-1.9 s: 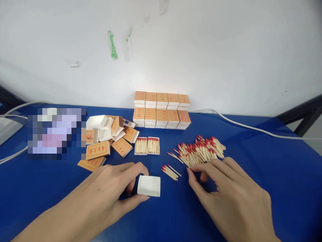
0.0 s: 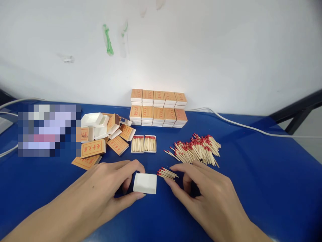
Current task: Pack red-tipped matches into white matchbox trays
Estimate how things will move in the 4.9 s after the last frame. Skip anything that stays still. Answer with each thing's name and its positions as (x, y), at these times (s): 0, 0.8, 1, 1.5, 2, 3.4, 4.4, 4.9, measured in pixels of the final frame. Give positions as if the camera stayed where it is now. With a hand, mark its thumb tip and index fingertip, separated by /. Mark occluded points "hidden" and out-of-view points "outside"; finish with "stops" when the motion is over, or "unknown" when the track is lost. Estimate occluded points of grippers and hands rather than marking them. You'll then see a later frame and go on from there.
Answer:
white matchbox tray: (145, 184) (143, 176) stops
red-tipped match: (172, 155) (168, 164) (171, 170) (171, 168) (170, 171) (170, 171) (170, 171) hidden
red-tipped match: hidden hidden hidden hidden hidden (178, 157) (172, 162) (169, 170)
left hand: (139, 190)/(139, 183) (139, 183)/(137, 179) stops
right hand: (172, 173)/(173, 173) (178, 165)/(178, 169) (180, 168)/(180, 174) (181, 166)/(179, 173) (185, 161)/(182, 163) (187, 157)/(185, 162) (182, 163)/(181, 167) (176, 168)/(176, 173)

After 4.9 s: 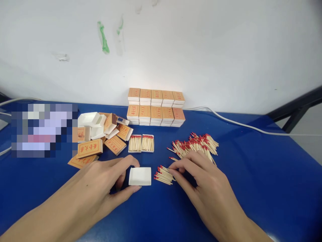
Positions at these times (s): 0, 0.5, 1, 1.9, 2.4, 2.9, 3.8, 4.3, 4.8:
red-tipped match: (174, 159) (174, 161) (169, 166) hidden hidden hidden hidden hidden hidden
red-tipped match: (172, 151) (172, 151) (172, 151) (172, 151) (172, 152) (168, 156) (168, 170) hidden hidden
left hand: (137, 182)/(135, 177) (138, 183)/(135, 177) (137, 182)/(135, 177) (137, 183)/(134, 178) (137, 183)/(132, 180) (143, 199)/(144, 184) (152, 202)/(157, 180) (150, 199)/(156, 183) (160, 212)/(162, 198)
right hand: (174, 168)/(173, 172) (180, 159)/(181, 164) (175, 163)/(175, 169) (172, 163)/(174, 170) (180, 155)/(175, 151) (174, 154)/(174, 158) (174, 165)/(175, 175) (176, 169)/(176, 182) (178, 167)/(179, 182)

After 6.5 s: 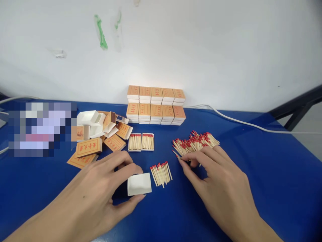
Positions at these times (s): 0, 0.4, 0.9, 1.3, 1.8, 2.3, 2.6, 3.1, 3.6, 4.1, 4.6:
red-tipped match: (180, 159) (176, 164) (171, 168) (171, 169) hidden hidden hidden hidden hidden hidden hidden
red-tipped match: (177, 154) (177, 154) (177, 154) (178, 156) (172, 166) (170, 170) hidden hidden hidden hidden hidden
red-tipped match: hidden hidden hidden hidden hidden hidden (176, 148) (169, 155) (172, 152) (171, 158) (174, 165)
left hand: (138, 183)/(143, 177) (139, 185)/(139, 178) (142, 186)/(141, 181) stops
right hand: (187, 157)/(186, 164) (183, 161)/(184, 170) (178, 165)/(178, 176) (185, 159)/(180, 158) (179, 165)/(179, 172) (184, 162)/(178, 163) (184, 160)/(177, 149) (181, 161)/(172, 152) (182, 164)/(170, 155) (182, 172)/(171, 160) (185, 165)/(182, 174)

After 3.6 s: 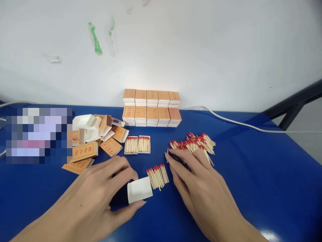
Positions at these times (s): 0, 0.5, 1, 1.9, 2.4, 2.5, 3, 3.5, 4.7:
red-tipped match: (168, 155) (167, 160) (170, 168) (166, 172) hidden hidden hidden hidden hidden
red-tipped match: hidden hidden hidden hidden hidden hidden (173, 160) (171, 163) (167, 172)
right hand: (177, 166)/(166, 158) (177, 175)/(166, 163) (181, 168)/(178, 176) (175, 171)/(168, 171) (181, 162)/(174, 151) (181, 162)/(174, 151) (180, 163)/(173, 155) (181, 164)/(180, 170) (189, 162)/(181, 165)

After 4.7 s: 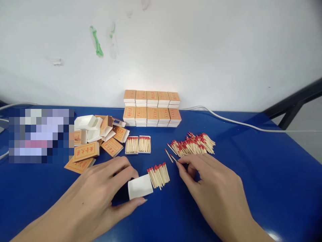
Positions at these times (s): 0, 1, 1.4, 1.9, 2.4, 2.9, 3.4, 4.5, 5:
red-tipped match: (169, 155) (169, 155) (158, 154) (167, 159) (169, 165) (173, 170) (167, 172) hidden hidden
red-tipped match: (175, 159) (169, 167) hidden hidden hidden hidden hidden hidden hidden
right hand: (189, 162)/(181, 165) (172, 165)/(170, 169) (162, 152)/(162, 155) (172, 158)/(172, 164) (170, 161)/(173, 175) (178, 170)/(179, 175) (172, 171)/(171, 177) (178, 171)/(177, 178) (169, 168)/(169, 172)

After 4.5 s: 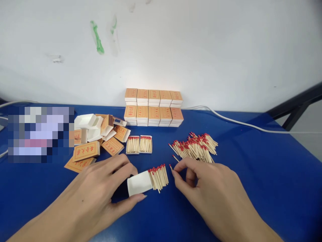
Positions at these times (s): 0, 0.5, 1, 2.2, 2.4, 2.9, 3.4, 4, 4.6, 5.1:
red-tipped match: (176, 159) (176, 159) (176, 159) (166, 173) hidden hidden hidden hidden hidden hidden
red-tipped match: (174, 149) (174, 149) (174, 149) (173, 149) (173, 151) (168, 159) (168, 171) hidden hidden hidden
red-tipped match: hidden hidden hidden hidden hidden hidden hidden (172, 150) (166, 156) (163, 157)
right hand: (180, 171)/(179, 178) (171, 168)/(170, 173) (183, 162)/(181, 162) (180, 157)/(176, 153) (180, 157)/(176, 154) (177, 165)/(176, 169) (172, 167)/(171, 172) (185, 152)/(180, 154) (170, 169)/(171, 175) (178, 156)/(176, 157)

